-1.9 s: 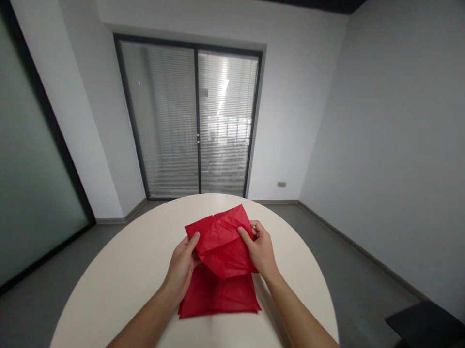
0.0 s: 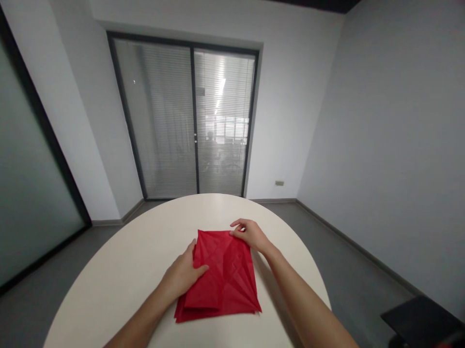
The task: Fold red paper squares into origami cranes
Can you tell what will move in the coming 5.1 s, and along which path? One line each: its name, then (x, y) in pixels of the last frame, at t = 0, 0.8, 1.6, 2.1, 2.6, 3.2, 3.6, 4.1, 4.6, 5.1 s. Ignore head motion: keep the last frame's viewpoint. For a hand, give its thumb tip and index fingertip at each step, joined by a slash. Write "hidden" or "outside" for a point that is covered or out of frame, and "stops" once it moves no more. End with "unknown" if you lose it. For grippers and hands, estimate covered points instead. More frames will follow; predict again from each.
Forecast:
creased red paper square: (222, 271) (217, 276) (157, 246) (143, 243) (143, 243) (143, 243) (143, 243) (152, 235) (205, 253) (219, 257)
stack of red paper squares: (217, 311) (218, 282) (159, 249) (141, 242) stops
left hand: (205, 267)/(194, 238) (241, 299)/(236, 268) (172, 260)/(174, 240) (204, 234)/(201, 224) (213, 246)/(211, 235) (210, 242)/(208, 231) (176, 235)/(171, 226) (172, 228)/(172, 229) (234, 263)/(231, 258) (218, 256)/(222, 249)
right hand: (231, 233)/(231, 228) (220, 255)/(214, 244) (242, 245)/(236, 239) (231, 229)/(232, 222) (224, 246)/(228, 231) unknown

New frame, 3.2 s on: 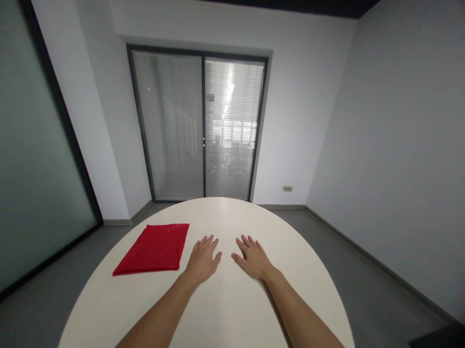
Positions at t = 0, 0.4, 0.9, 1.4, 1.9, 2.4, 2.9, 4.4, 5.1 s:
creased red paper square: (154, 247) (154, 247) (162, 241) (215, 263) (229, 268) (230, 265) (230, 261) (228, 251) (228, 250)
left hand: (219, 251)/(217, 239) (185, 241)/(180, 232) (181, 235)/(182, 236) (245, 276)/(241, 271) (228, 267)/(232, 260) (220, 258)/(222, 245) (227, 278)/(228, 256) (212, 257)/(214, 259) (210, 250)/(206, 232)

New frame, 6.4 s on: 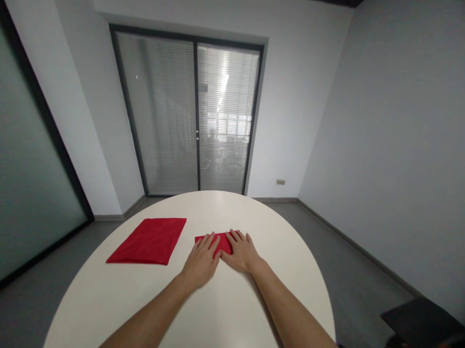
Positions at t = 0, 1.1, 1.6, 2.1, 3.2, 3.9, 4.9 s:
creased red paper square: (221, 245) (217, 239) (218, 240) (218, 242) (218, 239) (218, 254) (217, 252)
left hand: (218, 252)/(218, 238) (218, 247)/(219, 244) (210, 251)/(216, 246) (199, 252)/(209, 244) (209, 234)/(208, 237) (208, 239)/(210, 236) (210, 238)/(208, 240)
right hand: (219, 251)/(227, 233) (226, 253)/(222, 241) (234, 247)/(226, 241) (230, 250)/(221, 241) (225, 232)/(218, 232) (224, 241)/(220, 236) (220, 242)/(220, 229)

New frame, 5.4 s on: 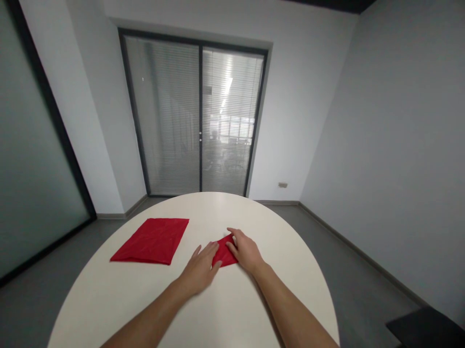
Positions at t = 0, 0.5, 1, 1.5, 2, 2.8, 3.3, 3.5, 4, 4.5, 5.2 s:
creased red paper square: (224, 252) (221, 252) (223, 251) (221, 252) (221, 252) (221, 251) (221, 253) (221, 253) (217, 260) (229, 254) (227, 253)
left hand: (218, 260)/(220, 245) (212, 257)/(214, 244) (214, 258)/(221, 245) (213, 256)/(219, 254) (211, 250)/(211, 256) (207, 249)/(211, 244) (210, 251)/(213, 250) (214, 255)/(215, 250) (213, 251)/(215, 250) (211, 244)/(215, 243) (210, 257)/(217, 244)
right hand: (229, 243)/(226, 230) (226, 263)/(221, 246) (225, 265)/(222, 250) (226, 258)/(223, 253) (230, 248)/(227, 250) (228, 243)/(224, 237) (227, 246)/(221, 243) (229, 250)/(222, 243) (221, 249)/(218, 250) (230, 240)/(229, 241) (236, 248)/(231, 232)

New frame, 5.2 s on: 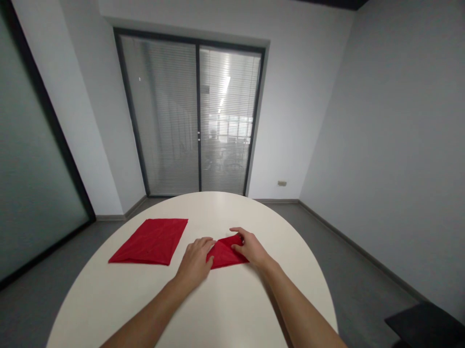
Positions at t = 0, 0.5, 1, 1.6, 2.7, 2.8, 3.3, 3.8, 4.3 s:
creased red paper square: (227, 252) (221, 252) (221, 252) (221, 250) (215, 251) (215, 251) (215, 248) stops
left hand: (209, 256)/(216, 244) (215, 259)/(219, 240) (219, 260)/(220, 246) (218, 253)/(222, 248) (205, 240)/(208, 236) (206, 240)/(209, 237) (207, 239)/(207, 236) (214, 244)/(218, 236) (220, 262)/(225, 246)
right hand: (235, 247)/(230, 231) (229, 257)/(222, 260) (232, 259)/(226, 259) (230, 251)/(225, 254) (228, 252)/(215, 240) (228, 253)/(214, 242) (221, 248)/(218, 235) (227, 243)/(226, 229) (222, 255)/(216, 240)

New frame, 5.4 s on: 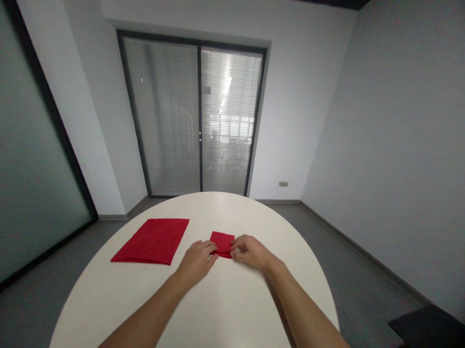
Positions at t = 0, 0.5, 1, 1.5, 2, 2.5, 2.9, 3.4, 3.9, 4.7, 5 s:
left hand: (217, 254)/(222, 252) (215, 251)/(218, 254) (211, 249)/(218, 244) (210, 256)/(221, 250) (215, 261)/(226, 258) (214, 262)/(226, 255) (215, 260)/(223, 251) (216, 260)/(220, 251) (209, 250)/(215, 243) (213, 254)/(220, 250) (213, 255)/(217, 243)
right hand: (236, 254)/(231, 256) (232, 247)/(230, 254) (229, 244)/(227, 245) (226, 246)/(222, 246) (228, 250)/(220, 245) (227, 247)/(223, 246) (229, 251)/(220, 247) (227, 252)/(224, 256) (229, 251)/(226, 253) (234, 251)/(221, 248) (224, 263)/(215, 245)

